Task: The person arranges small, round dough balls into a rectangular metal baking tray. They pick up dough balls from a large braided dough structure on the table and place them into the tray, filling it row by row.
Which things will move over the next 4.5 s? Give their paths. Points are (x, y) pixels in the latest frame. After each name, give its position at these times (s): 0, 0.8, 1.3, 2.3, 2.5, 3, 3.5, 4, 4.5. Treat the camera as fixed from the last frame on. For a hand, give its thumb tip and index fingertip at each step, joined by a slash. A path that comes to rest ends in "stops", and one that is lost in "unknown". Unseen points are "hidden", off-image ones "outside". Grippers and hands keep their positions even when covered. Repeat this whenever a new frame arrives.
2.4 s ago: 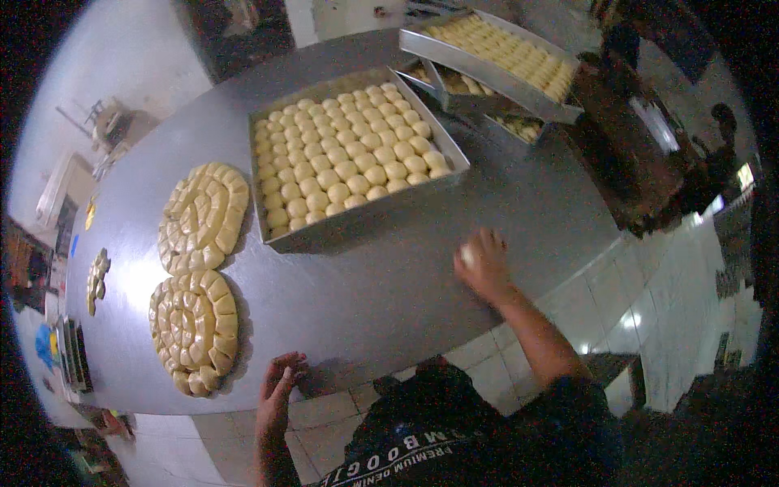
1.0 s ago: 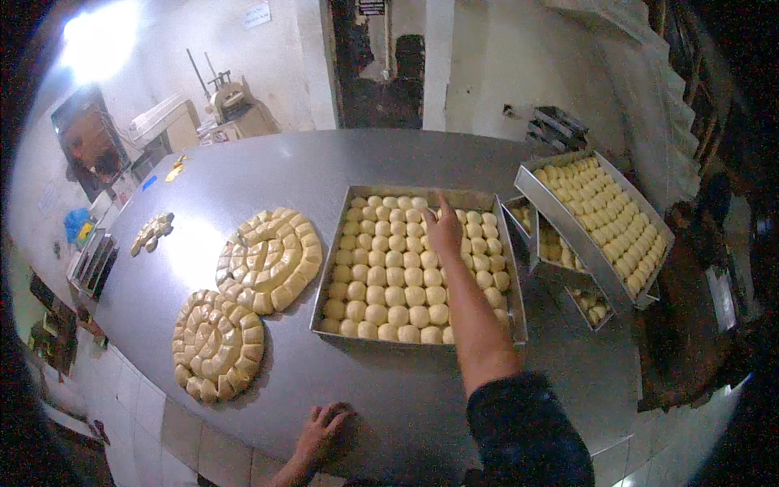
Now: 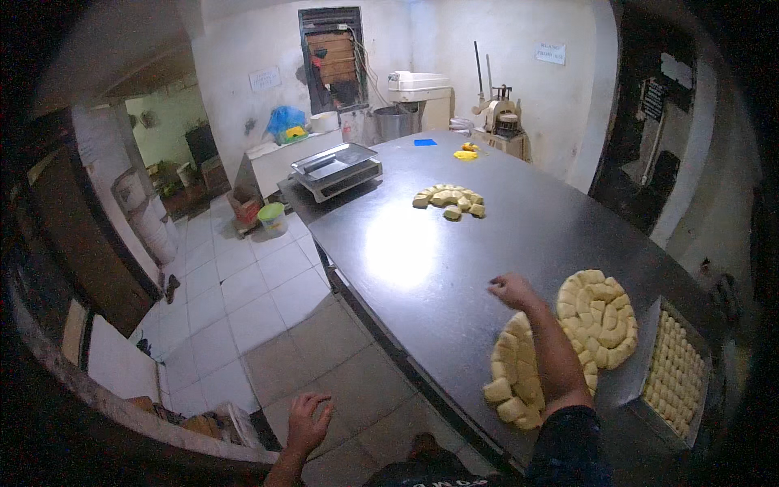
cluster of cut dough pieces: (449, 198) (449, 198) (455, 188) (455, 482) outside (619, 452) (617, 448) stops
small dough ball: hidden hidden hidden hidden hidden hidden (605, 481) outside (641, 465)
small dough ball: hidden hidden hidden hidden hidden hidden hidden outside (567, 463)
left hand: (331, 410)/(327, 400) (390, 218)/(387, 210) (450, 194)/(450, 190) (463, 462)/(480, 466) (525, 476)/(543, 471) (596, 434)/(609, 422) outside/(613, 475) outside (570, 474)/(566, 449)
right hand: (490, 289)/(494, 283) (498, 235)/(516, 233) (465, 192)/(471, 194) outside outside (626, 476)/(630, 476) outside/(625, 479) outside (650, 460)/(656, 461)

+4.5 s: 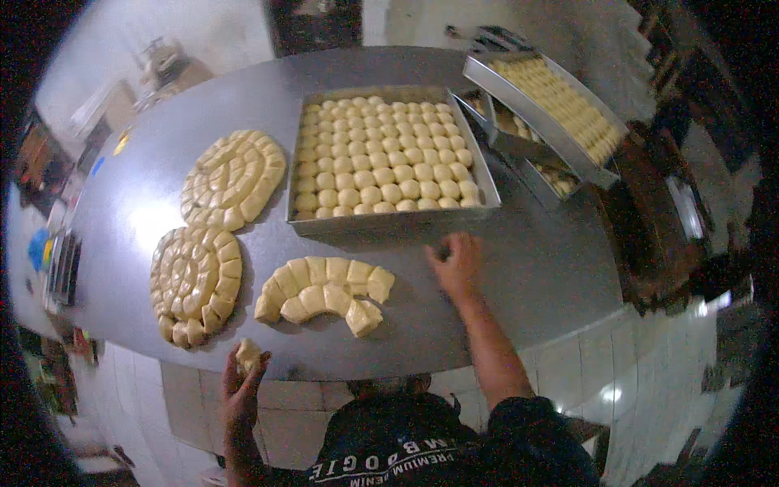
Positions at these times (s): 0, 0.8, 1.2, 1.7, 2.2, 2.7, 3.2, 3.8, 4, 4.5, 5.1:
small dough ball: (446, 253) (478, 280) (450, 57) (412, 80) (378, 102) stops
small dough ball: (248, 357) (250, 301) (271, 316) (397, 295) (444, 314) (473, 249) (478, 278) (395, 107) (394, 106) stops
small dough ball: hidden hidden hidden hidden (275, 310) (182, 375) (223, 310) (216, 372) (224, 369) (255, 335) (456, 271)
left hand: (256, 368)/(241, 342) (261, 306)/(246, 293) (264, 311)/(267, 308) (321, 334)/(327, 320) (273, 315)/(255, 288) (186, 372)/(180, 359) (222, 310)/(211, 297) (223, 363)/(217, 362) (239, 361)/(226, 360) (252, 322)/(252, 311) (276, 307)/(268, 276)
right hand: (437, 249)/(448, 245) (468, 278)/(474, 264) (441, 57)/(450, 50) (396, 295)/(387, 288) (424, 314)/(433, 301) (464, 246)/(472, 243) (472, 276)/(475, 260) (392, 108)/(398, 104) (384, 112)/(388, 112) (347, 135)/(347, 132) (427, 283)/(441, 258)

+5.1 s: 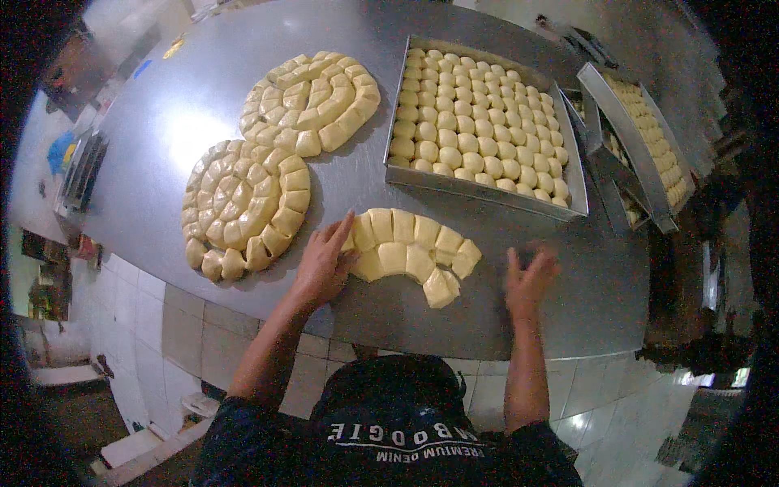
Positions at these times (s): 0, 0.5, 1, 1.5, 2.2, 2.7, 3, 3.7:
small dough ball: (527, 264) (530, 295) (542, 272) (654, 112) (526, 81) stops
small dough ball: (344, 243) (223, 296) (263, 257) (271, 264) (510, 298) (533, 299) (529, 297) (575, 281)
left hand: (349, 251)/(350, 216) (209, 300)/(212, 292) (276, 255)/(264, 240) (282, 261)/(257, 241) (381, 274)/(404, 281) (281, 293)/(289, 282) (287, 293)/(292, 282) (294, 266)/(282, 246)
right hand: (506, 270)/(526, 250) (522, 280)/(530, 279) (538, 268)/(547, 261) (660, 103)/(674, 105) (500, 310)/(500, 287) (521, 292)/(537, 284) (514, 285)/(527, 279) (570, 282)/(577, 270)

